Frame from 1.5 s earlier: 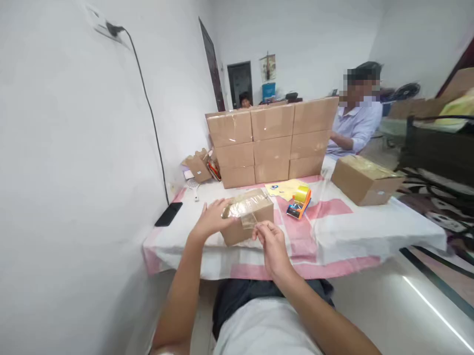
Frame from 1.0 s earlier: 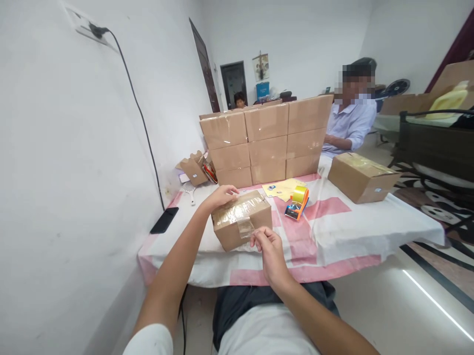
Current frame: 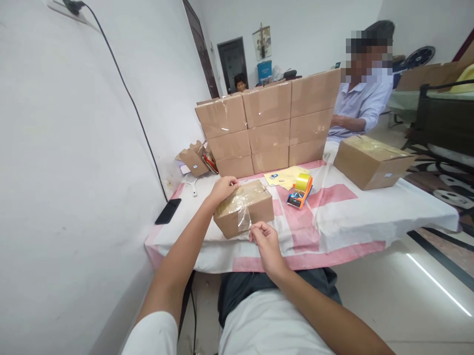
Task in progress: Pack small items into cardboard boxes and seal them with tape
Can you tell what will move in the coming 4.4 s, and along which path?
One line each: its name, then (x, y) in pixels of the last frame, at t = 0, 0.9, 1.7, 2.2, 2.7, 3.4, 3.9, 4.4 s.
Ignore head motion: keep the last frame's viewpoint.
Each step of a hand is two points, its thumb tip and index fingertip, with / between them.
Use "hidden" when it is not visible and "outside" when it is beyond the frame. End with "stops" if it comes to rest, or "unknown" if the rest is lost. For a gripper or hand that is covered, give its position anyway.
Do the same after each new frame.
taped cardboard box: (244, 208) (244, 209) (245, 208) (245, 209) (243, 208) (242, 208) (248, 213) (445, 196)
right hand: (251, 226)/(253, 234) (253, 228)/(258, 237) (251, 218)/(254, 228) (254, 232)/(246, 219) (270, 221)/(269, 211) (257, 223)/(273, 188) (268, 237)/(286, 199) (426, 231)/outside

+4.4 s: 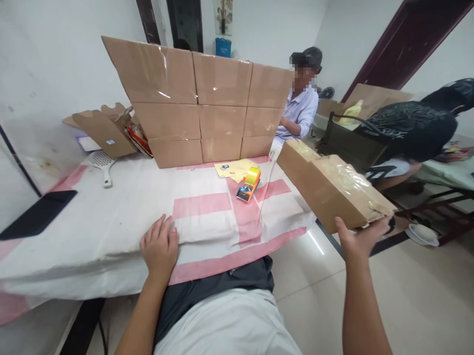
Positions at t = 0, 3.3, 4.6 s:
small cardboard box with flaps: (104, 131) (104, 131) (180, 182)
purple tissue pack: (87, 143) (87, 126) (152, 147)
left hand: (173, 230)/(173, 217) (93, 125)/(71, 118) (146, 159)/(147, 123)

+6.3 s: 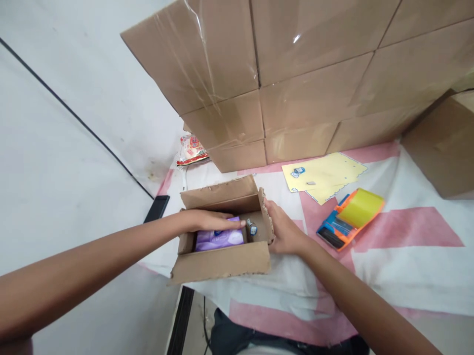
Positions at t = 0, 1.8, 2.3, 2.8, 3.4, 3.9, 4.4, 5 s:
small cardboard box with flaps: (224, 231) (226, 214) (226, 214) (233, 214) (236, 211) (236, 207) (233, 212) (233, 212)
purple tissue pack: (220, 237) (245, 211) (239, 205) (234, 209) hidden hidden hidden hidden
orange tape dispenser with yellow roll: (350, 220) (350, 220) (350, 220) (350, 220) (350, 220) (340, 218) (330, 240) (329, 236)
left hand: (242, 226)/(238, 218) (249, 229)/(253, 209) (254, 224)/(255, 220) (209, 248)/(206, 212) (233, 232)/(233, 211) (244, 233)/(241, 214) (324, 246)/(325, 244) (325, 266)/(324, 258)
right hand: (256, 247)/(258, 196) (250, 237)/(268, 189) (250, 237)/(267, 189) (260, 231)/(257, 207) (263, 217)/(260, 183) (349, 203)/(337, 202) (354, 215)/(323, 219) (359, 204)/(334, 216)

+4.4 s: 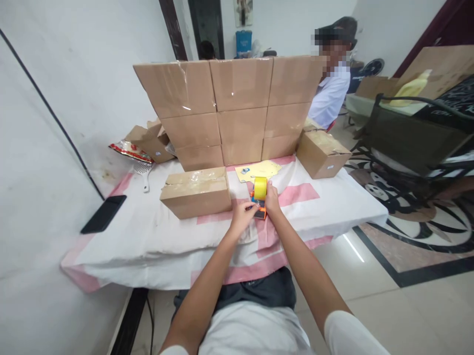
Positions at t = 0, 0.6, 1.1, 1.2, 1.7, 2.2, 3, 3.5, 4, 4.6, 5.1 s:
orange tape dispenser with yellow roll: (260, 197) (260, 197) (260, 197) (260, 197) (261, 197) (260, 196) (260, 198) (258, 197) (258, 200) (265, 198) (301, 194)
strip of clear tape: hidden hidden (256, 215) (256, 215) (256, 223) (256, 228) (254, 230) (254, 229) (256, 235) (258, 236) (239, 276)
left hand: (259, 205)/(260, 206) (259, 214)/(260, 214) (257, 226)/(259, 224) (256, 228)/(259, 227) (255, 240)/(258, 242) (257, 247)/(256, 248) (253, 244)/(254, 244) (253, 245)/(252, 243) (259, 256)/(256, 253) (250, 255)/(252, 253) (243, 265)/(240, 269)
right hand: (268, 178)/(257, 188) (271, 174)/(263, 186) (270, 175)/(263, 186) (271, 175)/(263, 186) (270, 174)/(263, 185) (271, 175)/(266, 188) (260, 172)/(258, 182) (266, 178)/(271, 181) (256, 189)/(255, 193) (270, 182)/(266, 189) (313, 170)/(304, 178)

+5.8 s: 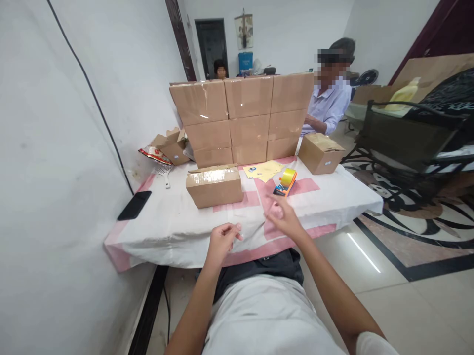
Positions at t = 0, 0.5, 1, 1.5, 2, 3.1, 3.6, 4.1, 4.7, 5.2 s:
strip of clear tape: (241, 234) (239, 226) (219, 200) (222, 216) (221, 206) (210, 173) (209, 170) (209, 171) stops
left hand: (241, 224)/(239, 234) (239, 231)/(241, 232) (215, 207)/(213, 210) (218, 212)/(217, 216) (220, 212)/(217, 211) (209, 180)/(210, 180) (206, 177)/(208, 177) (204, 179)/(195, 176) (207, 180)/(190, 173) (206, 183)/(185, 172)
right hand: (267, 212)/(268, 195) (237, 209)/(236, 214) (224, 183)/(232, 193) (226, 218)/(219, 205) (223, 196)/(223, 201) (209, 162)/(215, 166) (209, 159)/(215, 164) (211, 161)/(215, 166) stops

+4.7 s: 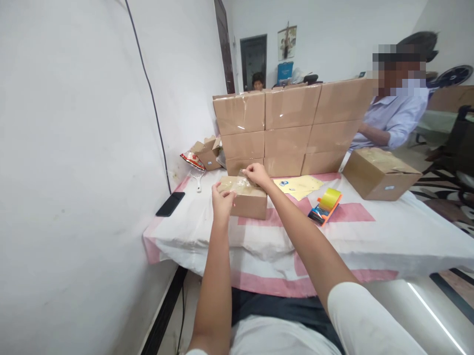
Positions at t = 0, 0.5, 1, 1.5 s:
left hand: (236, 191)/(221, 182) (235, 194)/(216, 181) (228, 199)/(218, 189) (237, 207)/(237, 191)
right hand: (243, 171)/(247, 177) (243, 174)/(245, 178) (243, 174)/(246, 178) (249, 169)/(242, 164)

